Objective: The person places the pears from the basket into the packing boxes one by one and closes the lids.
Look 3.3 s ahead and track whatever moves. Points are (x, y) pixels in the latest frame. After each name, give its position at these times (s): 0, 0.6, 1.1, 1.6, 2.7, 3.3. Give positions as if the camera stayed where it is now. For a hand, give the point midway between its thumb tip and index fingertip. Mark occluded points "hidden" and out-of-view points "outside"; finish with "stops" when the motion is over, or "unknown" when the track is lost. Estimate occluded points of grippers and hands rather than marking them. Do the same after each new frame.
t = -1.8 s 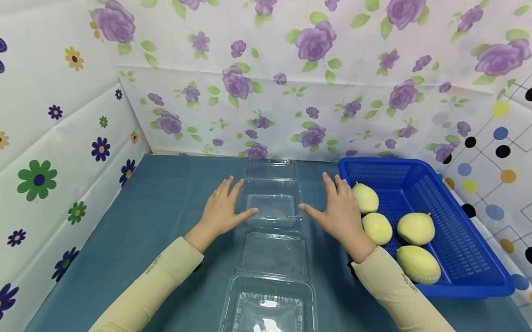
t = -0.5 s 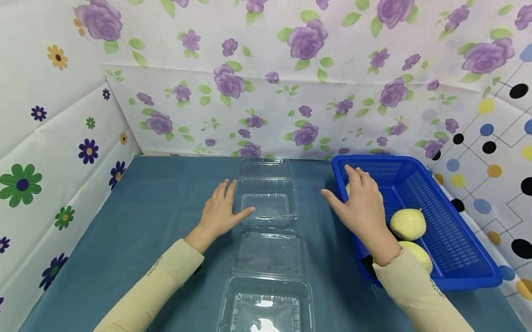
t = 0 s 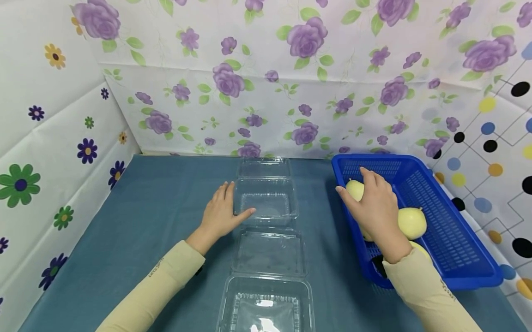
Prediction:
right hand: (345, 178) (356, 182) (358, 191) (361, 198) (359, 220) (360, 221)

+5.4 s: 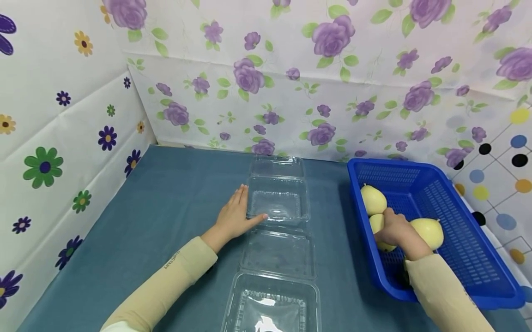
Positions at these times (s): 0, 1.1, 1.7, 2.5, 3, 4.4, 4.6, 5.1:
pale yellow pear: hidden (384, 219) (385, 215) (382, 208) (376, 205) (355, 200) (350, 199) (342, 197)

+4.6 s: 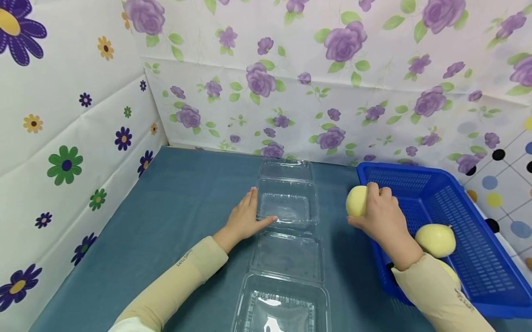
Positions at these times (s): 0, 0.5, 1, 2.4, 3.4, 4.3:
pale yellow pear: (361, 202) (353, 200) (344, 200) (321, 199) (311, 196) (303, 196)
right hand: (354, 200) (346, 198) (338, 199) (315, 197) (305, 194) (297, 193)

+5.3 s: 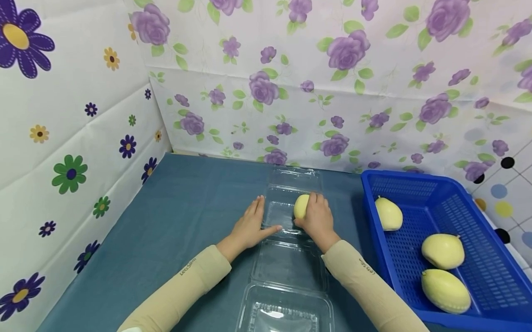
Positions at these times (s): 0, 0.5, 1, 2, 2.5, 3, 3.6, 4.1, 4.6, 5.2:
right hand: (299, 206) (298, 206) (296, 205) (297, 197) (301, 193) (303, 190) (307, 187) (311, 188) (318, 188) (327, 184)

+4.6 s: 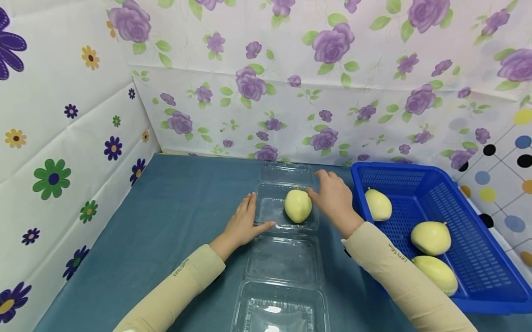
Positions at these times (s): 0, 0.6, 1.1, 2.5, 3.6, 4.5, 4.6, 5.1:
right hand: (308, 182) (317, 179) (329, 176) (355, 177) (363, 185) (364, 192) stops

